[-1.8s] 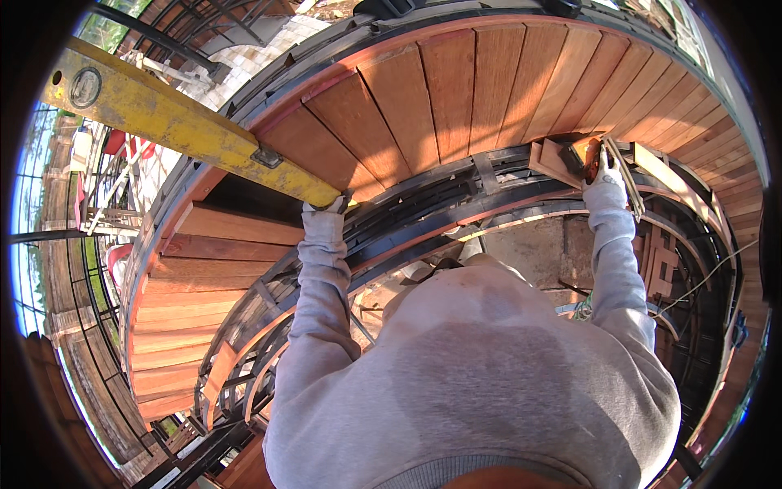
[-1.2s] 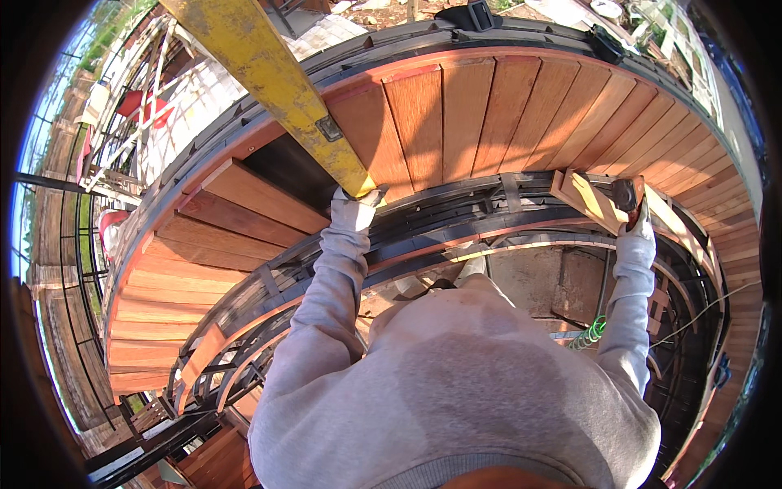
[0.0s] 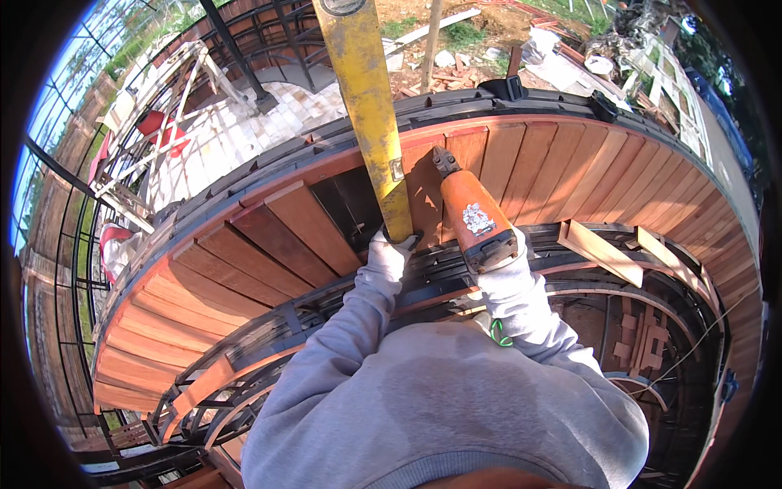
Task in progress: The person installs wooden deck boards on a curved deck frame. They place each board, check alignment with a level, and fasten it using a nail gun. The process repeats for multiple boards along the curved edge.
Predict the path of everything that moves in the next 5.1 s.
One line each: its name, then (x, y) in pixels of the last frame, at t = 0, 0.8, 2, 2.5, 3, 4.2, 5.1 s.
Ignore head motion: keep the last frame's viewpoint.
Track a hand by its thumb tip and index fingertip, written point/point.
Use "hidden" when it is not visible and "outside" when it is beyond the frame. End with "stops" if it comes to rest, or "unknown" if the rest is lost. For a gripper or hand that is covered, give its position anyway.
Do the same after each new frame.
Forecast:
yellow spirit level: (376, 122) (379, 127) (361, 159) (372, 159) (376, 158) (375, 156) (373, 136)
orange nail gun: (474, 214) (463, 217) (468, 294) (456, 286) (455, 281) stops
left hand: (417, 237)/(408, 222) (416, 234)/(408, 219) (405, 232)/(397, 222) (399, 228)/(395, 219) (406, 227)/(400, 218) (411, 214)/(395, 200) (414, 201)/(402, 187)
right hand: (465, 245)/(469, 212) (465, 240)/(461, 208) (488, 306)/(480, 276) (483, 294)/(464, 268) (484, 286)/(468, 259) (477, 296)/(466, 266) (469, 297)/(464, 264)

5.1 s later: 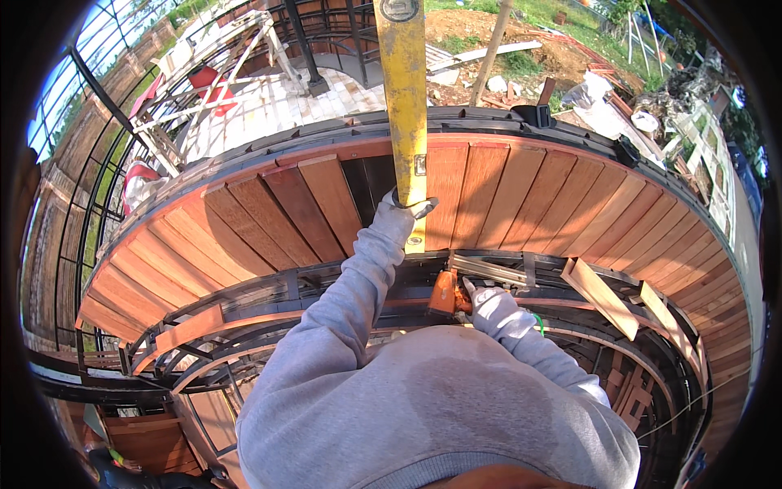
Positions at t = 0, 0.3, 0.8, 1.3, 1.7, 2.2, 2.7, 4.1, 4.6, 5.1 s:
yellow spirit level: (408, 134) (410, 135) (401, 145) (404, 141) (390, 154) (253, 85) (244, 83) (240, 79) (245, 96) (259, 140)
orange nail gun: (453, 289) (454, 290) (452, 292) (510, 263) (506, 287) (486, 292) (478, 305) (464, 301) (504, 315) (447, 308)
left hand: (432, 202)/(424, 187) (435, 206)/(426, 192) (423, 233)/(417, 224) (424, 229)/(422, 218) (415, 224)/(392, 194) (267, 139)/(257, 121) (231, 128)/(244, 128) (225, 128)/(243, 121) (237, 128)/(252, 125) (266, 130)/(268, 123)
right hand: (463, 308)/(467, 276) (468, 309)/(469, 276) (471, 313)/(468, 278) (499, 290)/(506, 278) (500, 293)/(496, 295) (484, 291)/(483, 288) (488, 305)/(487, 303) (469, 296)/(464, 295) (508, 312)/(506, 308) (463, 324)/(464, 294)

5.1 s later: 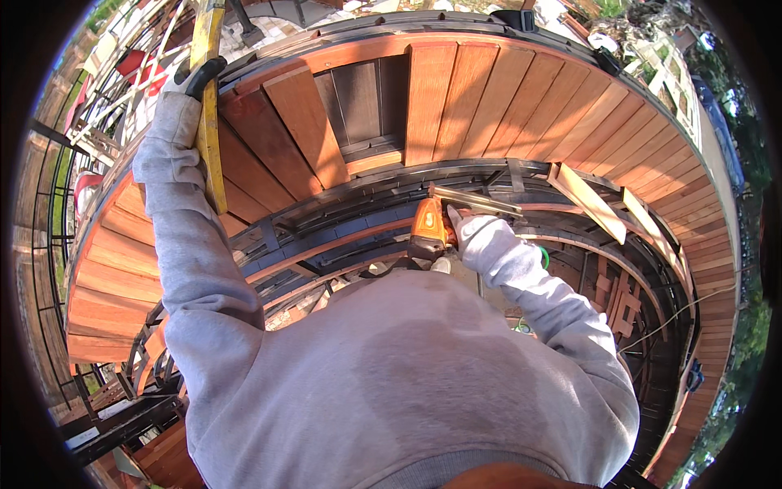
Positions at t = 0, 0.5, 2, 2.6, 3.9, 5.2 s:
yellow spirit level: (205, 79) (212, 119) (195, 86) (168, 226) (226, 193) (225, 314)
orange nail gun: (440, 224) (427, 202) (494, 194) (499, 191) (517, 174) (528, 183)
left hand: (214, 64)/(214, 60) (217, 70)/(216, 66) (204, 70)/(183, 69) (220, 252)/(201, 228) (300, 238)/(263, 221) (235, 288)/(234, 299)
right hand: (460, 238)/(455, 206) (449, 206)/(438, 182) (513, 210)/(502, 178) (511, 218)/(513, 190) (508, 198)/(532, 170) (427, 221)/(408, 179)

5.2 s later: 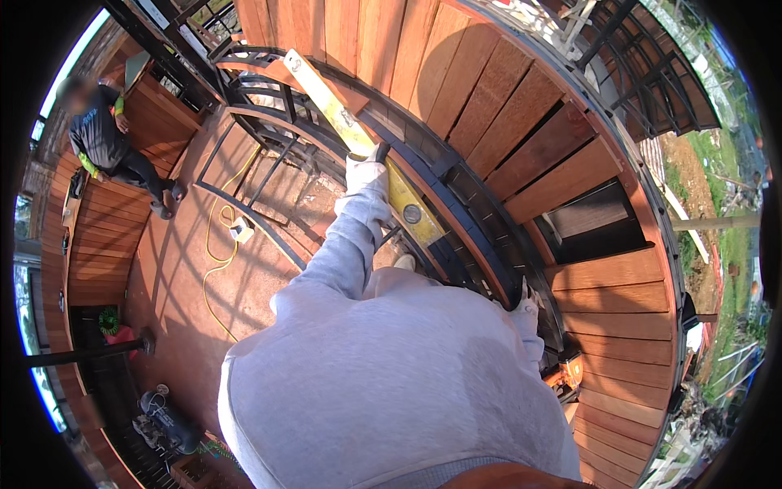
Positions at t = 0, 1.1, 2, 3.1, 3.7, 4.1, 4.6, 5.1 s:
yellow spirit level: (360, 141) (378, 136) (425, 143) stops
reddish-brown wooden deck board: (562, 182) (562, 182) (562, 252) (581, 226) (576, 222) (594, 235) (511, 126) (590, 226)
left hand: (387, 145)/(372, 146) (381, 133)/(376, 155) (500, 227)/(519, 209) (551, 247)/(557, 232) (537, 249)/(543, 231) (556, 271)/(576, 238) (584, 80)/(574, 39) (592, 222)/(599, 211)
right hand: (496, 305)/(527, 275) (490, 308)/(518, 289) (546, 268)/(554, 253) (505, 332)/(528, 326) stops

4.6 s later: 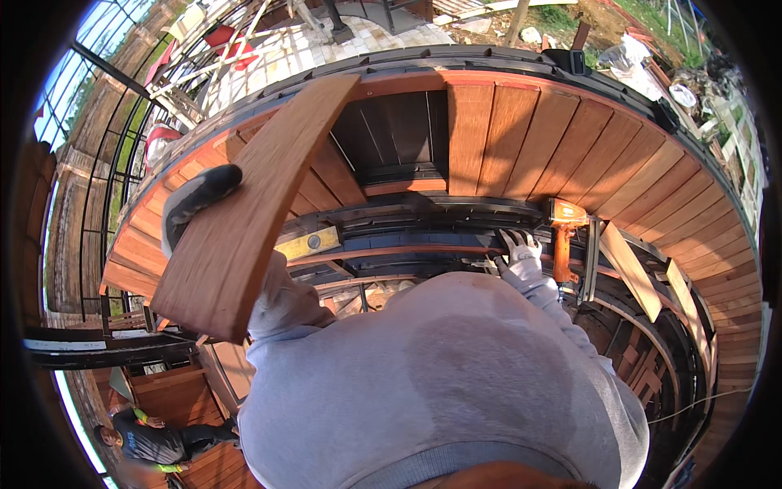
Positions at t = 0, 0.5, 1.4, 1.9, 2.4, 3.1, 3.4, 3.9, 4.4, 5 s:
reddish-brown wooden deck board: (250, 208) (402, 143) (431, 139) (429, 140) (429, 143) (431, 145) (431, 146) (433, 146) (434, 143) (441, 141)
left hand: (209, 156)/(192, 135) (401, 141)/(397, 127) (432, 175)/(424, 161) (431, 179)/(421, 167) (429, 184)/(420, 170) (432, 183)/(422, 167) (423, 186)/(418, 174) (428, 183)/(419, 177) (436, 183)/(428, 169) (437, 183)/(429, 166)

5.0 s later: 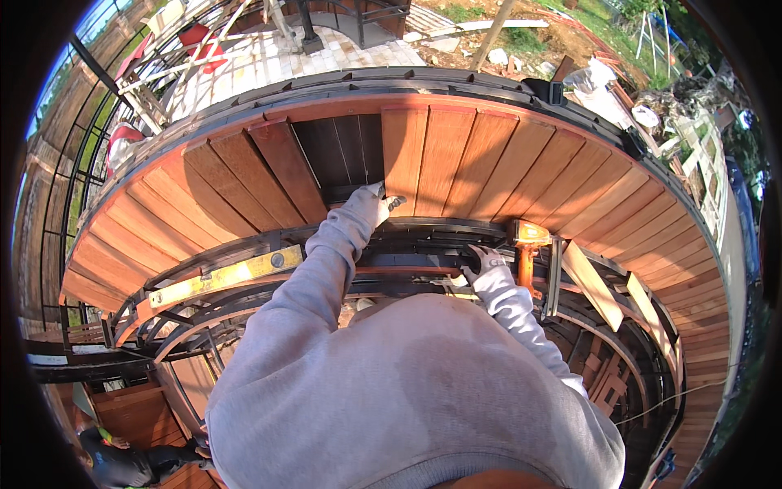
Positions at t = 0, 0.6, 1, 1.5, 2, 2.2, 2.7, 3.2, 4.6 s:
left hand: (401, 204)/(392, 185) (401, 199)/(397, 188) (399, 202)/(393, 189) (379, 201)/(375, 191) (392, 202)/(388, 192) (393, 197)/(386, 187) (388, 199)/(381, 189) (389, 197)/(392, 191) (382, 207)/(381, 197)
right hand: (463, 272)/(468, 245) (411, 116)/(417, 83) (416, 115)/(421, 83) (399, 116)/(403, 87) (412, 124)/(410, 83) (422, 119)/(413, 85) (426, 121)/(411, 99) (428, 120)/(410, 102) (408, 114)/(411, 86)

